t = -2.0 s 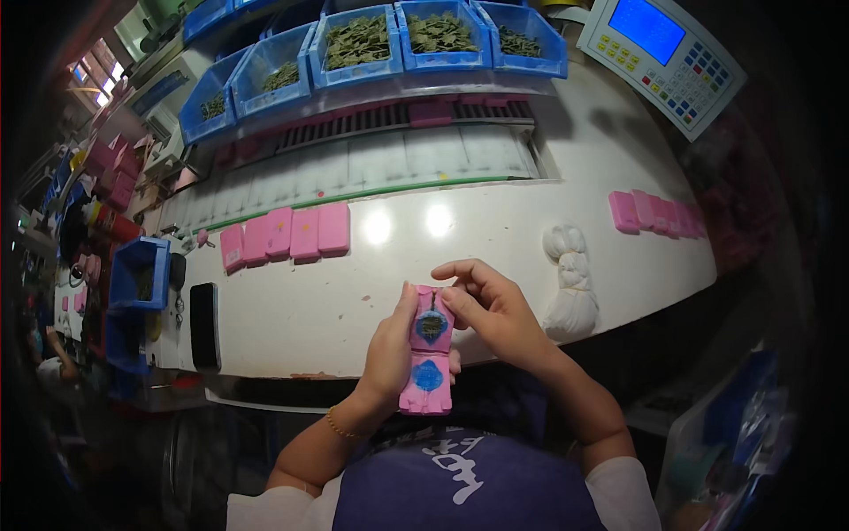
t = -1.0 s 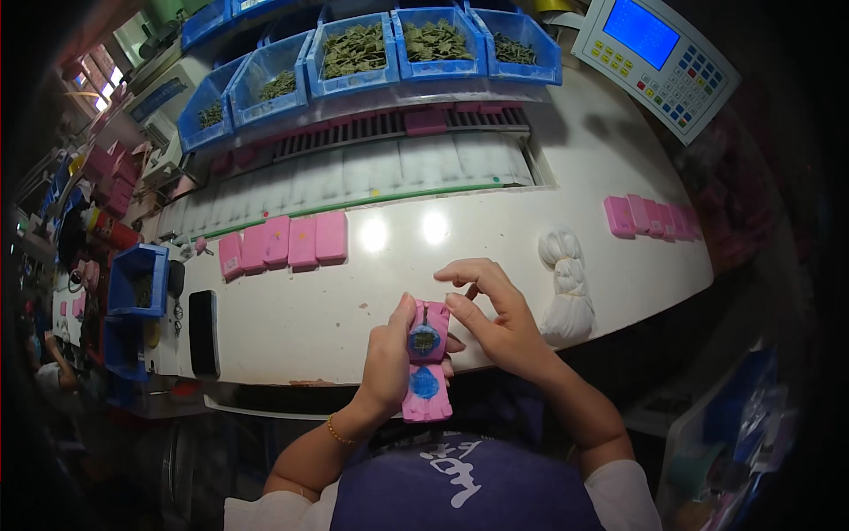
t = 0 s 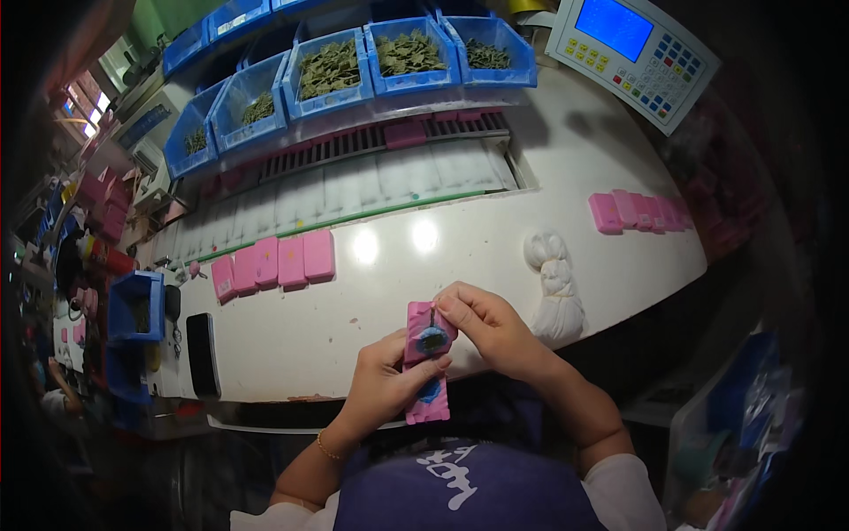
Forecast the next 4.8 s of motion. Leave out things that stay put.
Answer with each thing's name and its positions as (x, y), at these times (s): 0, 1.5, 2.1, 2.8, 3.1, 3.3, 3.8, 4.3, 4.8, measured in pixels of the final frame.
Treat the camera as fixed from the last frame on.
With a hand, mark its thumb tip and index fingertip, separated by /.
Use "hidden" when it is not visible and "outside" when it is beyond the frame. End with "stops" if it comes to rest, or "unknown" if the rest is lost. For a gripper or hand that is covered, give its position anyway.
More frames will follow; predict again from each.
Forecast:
pink rubber mold: (427, 358) (428, 362) (412, 370) (379, 357) (386, 353) (390, 355) (391, 340) (413, 368) (414, 370)
white knotted cloth pouch: (556, 285) (556, 285) (556, 285) (556, 285) (527, 288) (435, 340) (431, 379) (555, 277) (555, 277)
small olive-green wax piece: (431, 341) (438, 355) (438, 295) stops
left hand: (447, 366)/(446, 348) (434, 380)/(433, 355) (425, 386)/(422, 364) (353, 321)/(397, 337) (361, 316)/(402, 325) (370, 319)/(403, 327) (369, 323)/(402, 342) (379, 360)/(406, 367) (408, 381)/(405, 366)
right hand: (445, 303)/(434, 319) (454, 346)/(445, 337) (452, 310)/(448, 302) (423, 399)/(441, 389) (534, 308)/(525, 264) (440, 372)/(406, 358) (452, 410)/(409, 386) (426, 368)/(418, 348) (422, 387)/(419, 369)

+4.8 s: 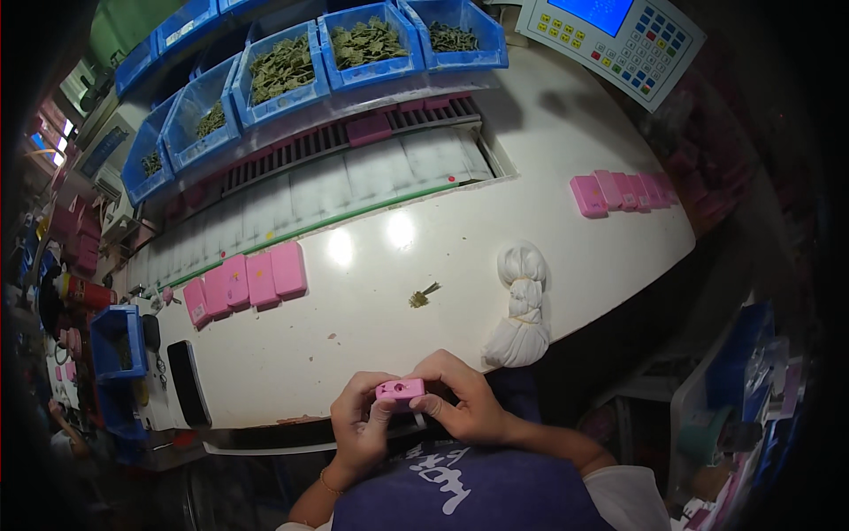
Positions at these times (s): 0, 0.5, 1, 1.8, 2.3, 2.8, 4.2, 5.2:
pink rubber mold: (399, 392) (384, 383) (340, 327) (222, 212) stops
small olive-green wax piece: (419, 299) (419, 299) (423, 297) (375, 336) (379, 357) (375, 360) (381, 380) (372, 353)
left hand: (395, 397)/(391, 380) (377, 373)/(373, 370) (360, 322)/(344, 290) (387, 350)/(387, 338) (395, 364)/(398, 355) (393, 364)/(399, 358) (400, 378)/(398, 367) (387, 360)/(390, 356)
right hand: (411, 401)/(406, 382) (412, 374)/(409, 349) (440, 292)/(438, 285) (408, 342)/(409, 319) (412, 364)/(415, 342) (412, 369)/(409, 337) (415, 377)/(414, 364) (403, 434)/(406, 429)

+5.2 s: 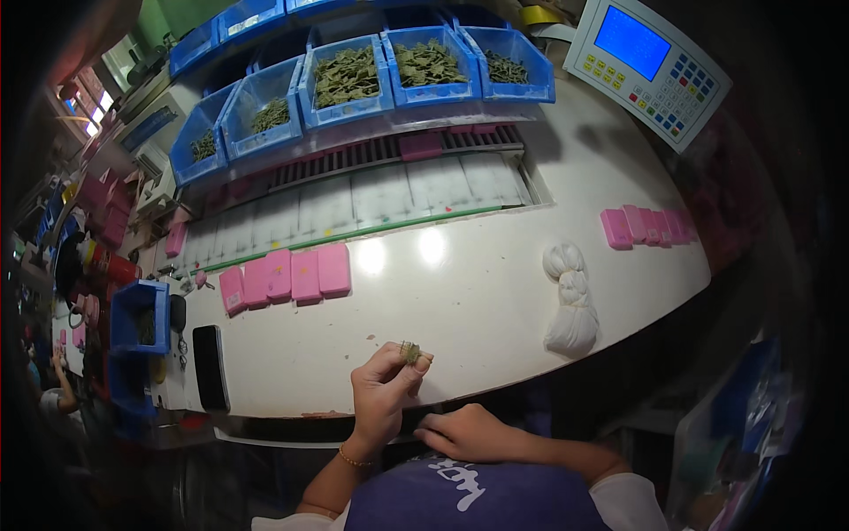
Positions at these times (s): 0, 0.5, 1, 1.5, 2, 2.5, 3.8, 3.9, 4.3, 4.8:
pink rubber mold: (333, 268) (333, 268) (334, 264) (425, 307) (439, 353) (442, 356) (436, 358) (428, 361) (432, 371) (422, 365)
small olive-green wax piece: hidden hidden hidden hidden hidden hidden (419, 339) (415, 338) (432, 330) (452, 321)
left hand: (424, 361)/(427, 358) (427, 357)/(429, 358) (360, 278)/(312, 246) (436, 332)/(414, 296) (452, 367)/(440, 325) (453, 367)/(435, 329) (379, 322)/(440, 321) (372, 314)/(434, 322) (406, 323)/(435, 348) (399, 313)/(434, 338)
right hand: (424, 436)/(426, 433) (446, 361)/(438, 344) (436, 69)/(440, 57) (435, 324)/(428, 297) (455, 350)/(434, 322) (458, 353)/(439, 329) (446, 329)/(439, 289) (445, 347)/(446, 302) (455, 349)/(439, 335) (471, 319)/(468, 310)

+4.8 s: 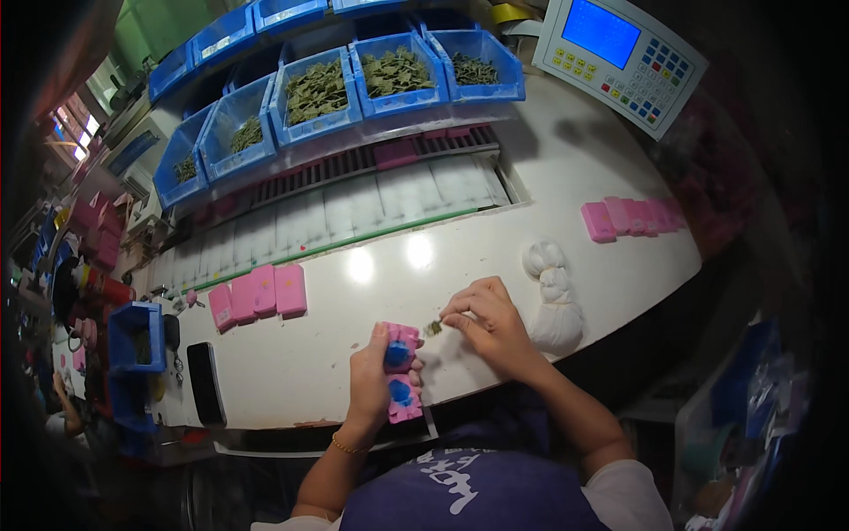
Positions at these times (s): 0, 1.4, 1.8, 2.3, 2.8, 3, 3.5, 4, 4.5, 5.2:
pink rubber mold: (402, 373) (394, 379) (430, 379) (422, 366) (348, 281) (337, 195) (198, 253) stops
white knotted cloth pouch: (553, 295) (445, 393) (557, 287) stops
small olive-green wax piece: (432, 328) (441, 313) (441, 313) (441, 313) (446, 315) (442, 312) (411, 322) (408, 348) (410, 355) (388, 342)
left hand: (380, 323)/(417, 346) (377, 335)/(414, 336) (407, 358)/(430, 351) (420, 364)/(412, 344) (367, 284)/(347, 258) (354, 198)/(335, 184) (417, 336)/(417, 313) (417, 349)/(419, 337) (420, 357)/(421, 348) (403, 347)/(405, 346)
right hand: (452, 325)/(448, 316) (478, 419)/(432, 398) (451, 372)/(443, 332) (455, 360)/(455, 333) (466, 315)/(471, 312) (464, 317)/(469, 314) (438, 327)/(438, 322) (442, 351)/(428, 343) (435, 355)/(425, 353) (420, 407)/(419, 397)

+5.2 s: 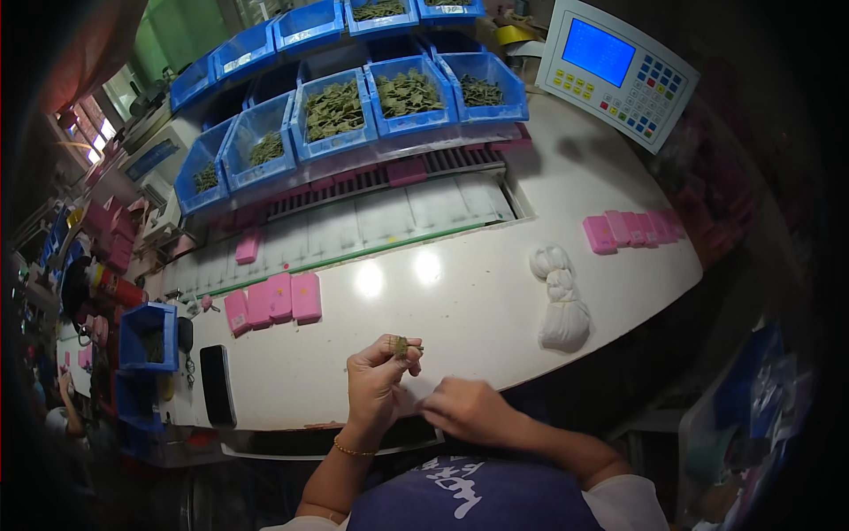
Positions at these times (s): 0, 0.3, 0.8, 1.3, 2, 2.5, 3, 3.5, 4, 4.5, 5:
pink rubber mold: (306, 297) (306, 297) (306, 297) (354, 318) (390, 322) (425, 354) (422, 353) (428, 338) (393, 344) (408, 364) (409, 365)
small olive-green wax piece: (399, 346) (405, 351) (424, 329) (445, 221) hidden hidden hidden hidden hidden hidden hidden
small olive-green wax piece: hidden hidden hidden hidden hidden hidden hidden hidden (385, 337) (397, 347) (409, 358)
left hand: (413, 351)/(415, 351) (415, 355)/(417, 350) (370, 320)/(364, 298) (384, 330)/(351, 288) (404, 322)/(376, 305) (433, 368)/(426, 329) (435, 362)/(417, 328) (429, 371)/(400, 326) (340, 328)/(395, 309) (382, 327)/(413, 341) (404, 326)/(423, 348)
right hand: (428, 411)/(428, 401) (444, 366)/(440, 343) (457, 331)/(454, 321) (470, 228)/(473, 223) (405, 354)/(396, 321) (438, 352)/(416, 328) (442, 349)/(425, 332) (467, 318)/(454, 296) (429, 384)/(449, 328) (430, 349)/(405, 322) (439, 355)/(424, 336)

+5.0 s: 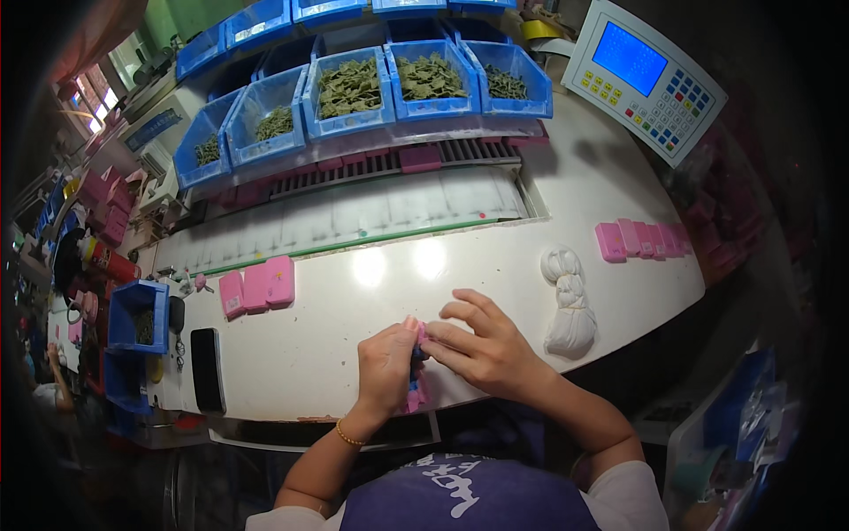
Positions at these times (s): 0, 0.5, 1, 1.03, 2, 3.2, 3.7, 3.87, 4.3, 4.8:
pink rubber mold: (415, 365) (411, 366) (404, 356) (404, 354) (421, 368) (429, 372) (456, 371) (453, 365) (378, 342) (363, 204)
white knotted cloth pouch: (569, 300) (569, 300) (561, 297) (558, 299) (489, 389) (557, 349) stops
small olive-green wax piece: (413, 356) (426, 369) (457, 291) stops
left hand: (410, 322)/(427, 345) (403, 315)/(425, 340) (386, 304)/(419, 313) (387, 304)/(418, 311) (401, 319)/(431, 318) (401, 326)/(441, 344) (452, 378)/(447, 358) (447, 370)/(446, 357) (393, 347)/(368, 312) (378, 201)/(350, 182)
right hand: (445, 354)/(431, 335) (448, 359)/(441, 352) (558, 304)/(561, 269) (554, 307)/(556, 269) (508, 414)/(474, 396) (474, 391)/(473, 322) (465, 380)/(460, 356) (461, 373)/(456, 357) (474, 302)/(477, 296) (482, 307)/(483, 300)

